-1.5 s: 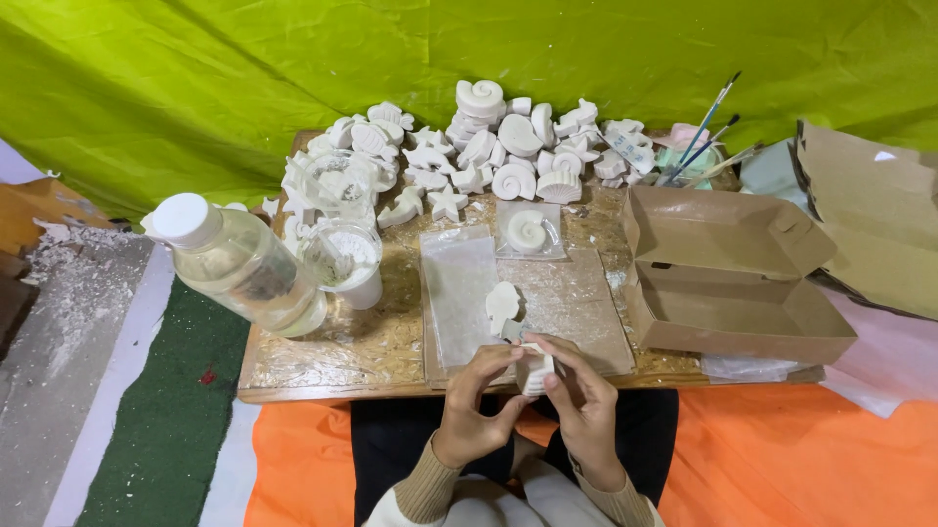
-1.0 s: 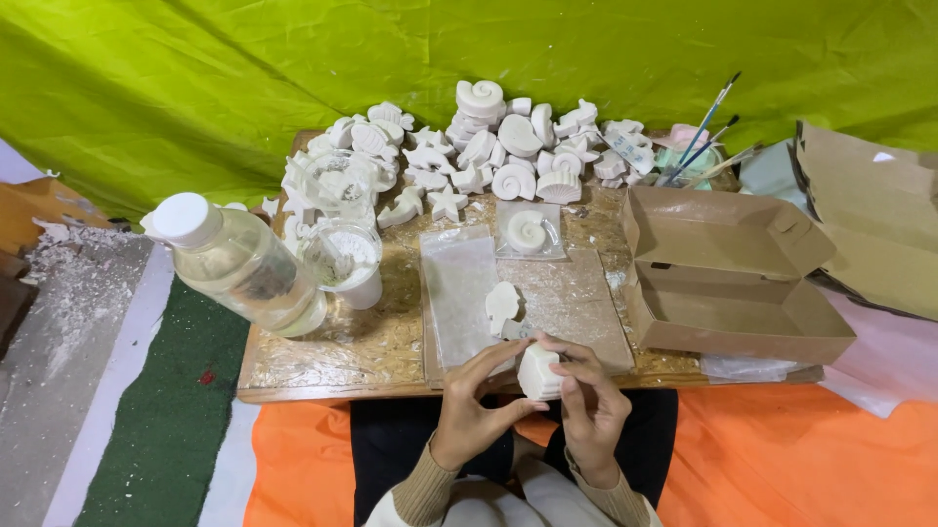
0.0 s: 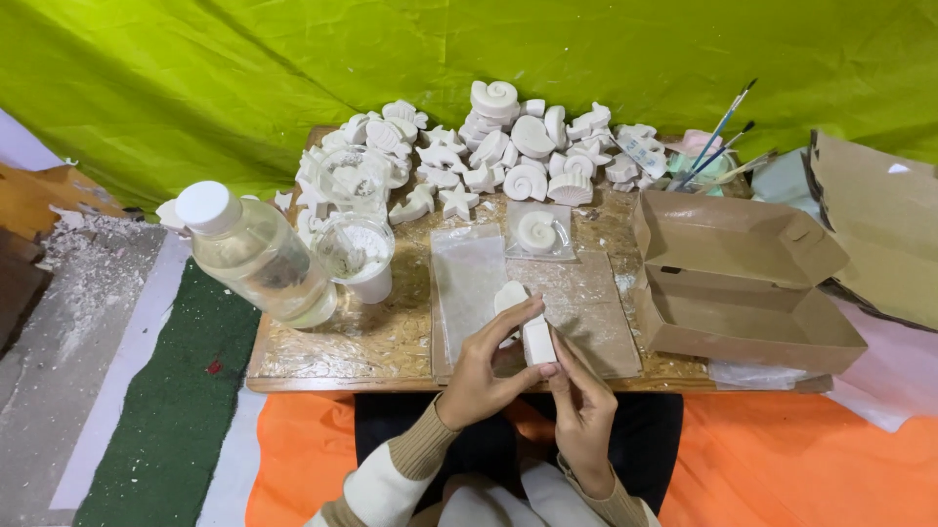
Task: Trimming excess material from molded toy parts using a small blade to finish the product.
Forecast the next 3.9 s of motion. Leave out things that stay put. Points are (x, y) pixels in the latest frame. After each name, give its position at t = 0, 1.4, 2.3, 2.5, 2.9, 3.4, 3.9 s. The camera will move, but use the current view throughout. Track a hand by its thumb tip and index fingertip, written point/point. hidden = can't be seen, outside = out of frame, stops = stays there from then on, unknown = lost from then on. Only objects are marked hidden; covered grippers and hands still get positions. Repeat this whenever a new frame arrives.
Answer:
white plaster shell-shaped piece: (538, 341) (542, 199) (545, 210) stops
small piece of sandpaper: hidden (597, 252) (581, 252) (584, 260) (582, 260) (576, 256) (572, 261)
left hand: (553, 372)/(542, 308) (528, 200)/(562, 159) (545, 215)/(565, 166) (545, 217)/(564, 167) (535, 210)/(558, 170) stops
right hand: (549, 371)/(551, 336) (583, 274)/(594, 252) (558, 274)/(563, 242) (562, 275)/(567, 248) (563, 277)/(568, 250) (554, 275)/(560, 242) (552, 280)/(558, 248)

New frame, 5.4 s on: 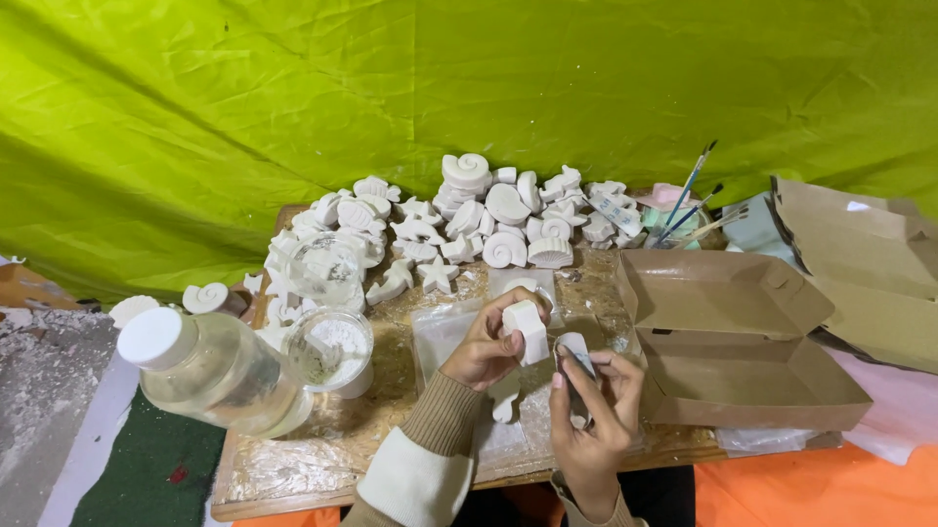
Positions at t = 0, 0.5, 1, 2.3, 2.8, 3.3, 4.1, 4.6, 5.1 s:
right hand: (556, 378)/(561, 356) (545, 380)/(551, 354) (560, 391)/(566, 364) (547, 386)/(554, 361) (547, 388)/(552, 364) (550, 384)/(558, 359) (554, 401)/(554, 380) (548, 398)/(553, 373) (556, 385)/(561, 361)

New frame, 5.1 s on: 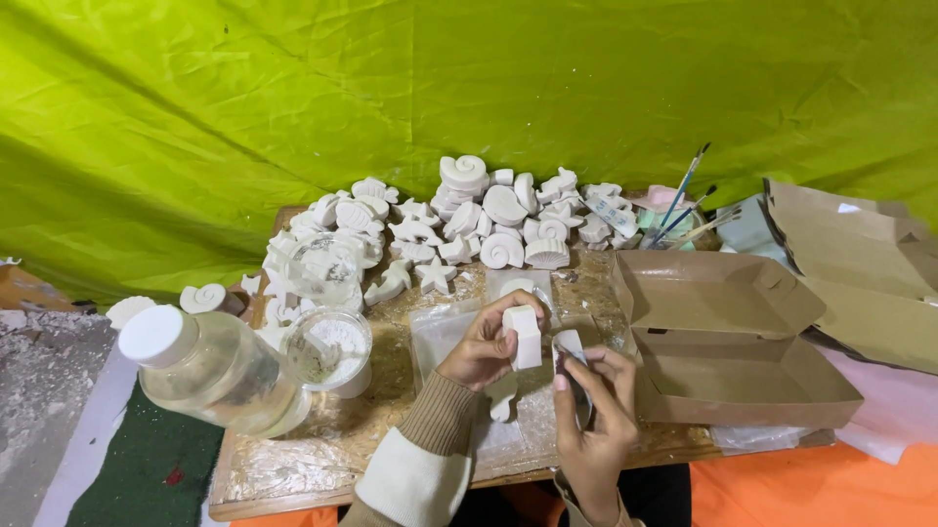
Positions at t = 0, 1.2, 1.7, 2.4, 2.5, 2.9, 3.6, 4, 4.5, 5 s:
left hand: (525, 341)/(537, 313) (531, 349)/(542, 315) (528, 350)/(535, 308) (530, 354)/(530, 314) (529, 355)/(530, 314) (530, 356)/(532, 316) (534, 363)/(539, 326) (535, 363)/(541, 327) (531, 358)/(535, 319) (529, 353)/(535, 315)

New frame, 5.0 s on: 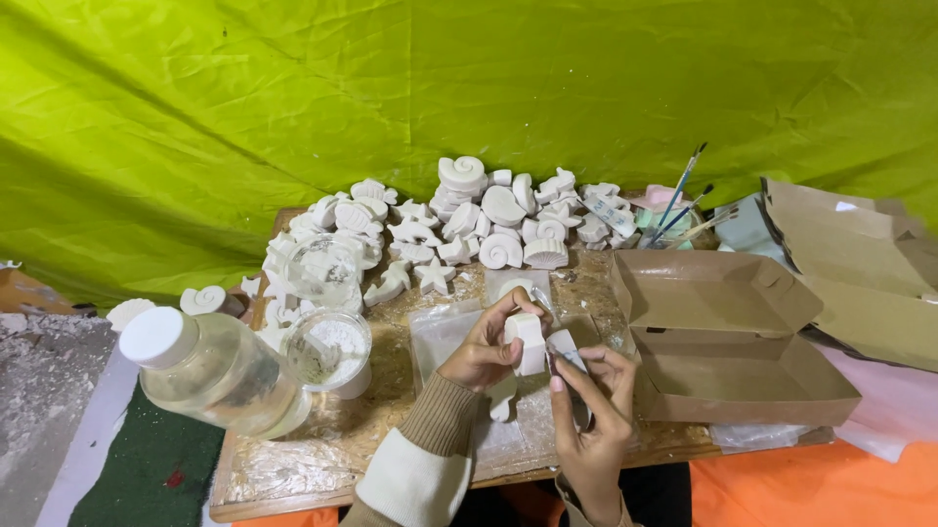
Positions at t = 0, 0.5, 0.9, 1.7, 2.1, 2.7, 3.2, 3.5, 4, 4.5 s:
left hand: (527, 350)/(533, 313) (517, 341)/(528, 301) (516, 336)/(527, 299) (515, 335)/(524, 303) (514, 337)/(522, 305) (515, 339)/(524, 304) (518, 342)/(527, 308) (522, 342)/(527, 311) stops

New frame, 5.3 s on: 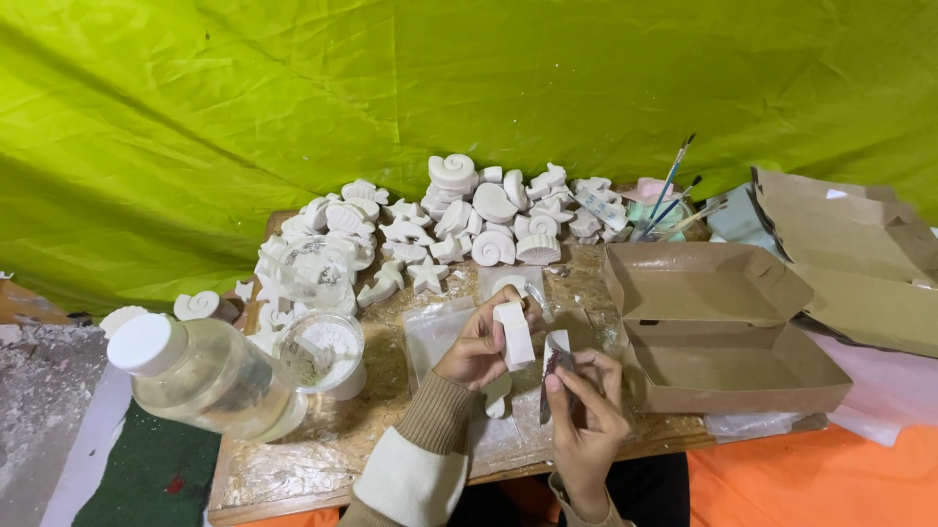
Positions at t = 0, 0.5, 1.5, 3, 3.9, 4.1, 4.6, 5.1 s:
small piece of sandpaper: (555, 359) (550, 354) (545, 354) (550, 358) (574, 364) (565, 370) (562, 368) (575, 369)
left hand: (503, 337)/(516, 303) (509, 336)/(519, 305) (506, 336)/(518, 304) (507, 340)/(518, 309) (504, 321)/(526, 299) (505, 312)/(524, 302) (508, 310)/(534, 304) (508, 320)/(527, 302)
right hand: (545, 383)/(548, 367) (545, 378)/(548, 363) (539, 378)/(541, 363) (543, 381)/(545, 366) (558, 379)/(600, 357) (551, 380)/(585, 363) (571, 374)/(572, 383) (567, 371)/(590, 369)

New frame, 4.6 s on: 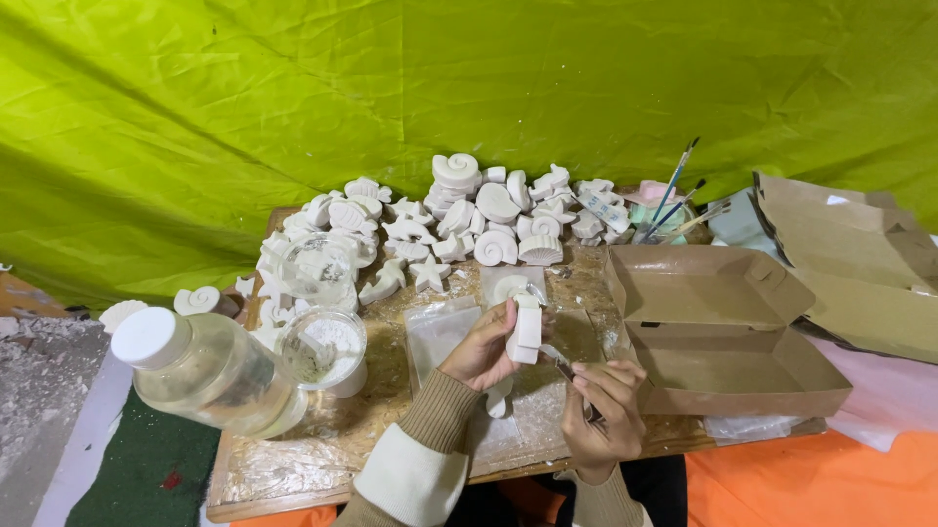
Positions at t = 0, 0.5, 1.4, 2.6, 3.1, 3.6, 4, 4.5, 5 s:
small piece of sandpaper: (566, 367) (578, 369) (551, 366) (575, 362) (572, 352) (571, 354) (575, 358) (572, 354) (580, 345)
left hand: (512, 309)/(538, 304) (512, 319)/(532, 302) (522, 336)/(533, 302) (522, 340)/(525, 301) (527, 351)/(529, 309) (527, 355)/(531, 312) (522, 352)/(526, 312) (519, 349)/(527, 312) (513, 307)/(526, 291)
right hand: (574, 374)/(576, 383) (571, 371)/(594, 370) (544, 381)/(543, 370) (573, 389)/(575, 364) (561, 378)/(558, 355) (559, 381)/(557, 358) (562, 384)/(562, 362) (555, 376)/(556, 357) (561, 369)/(569, 347)

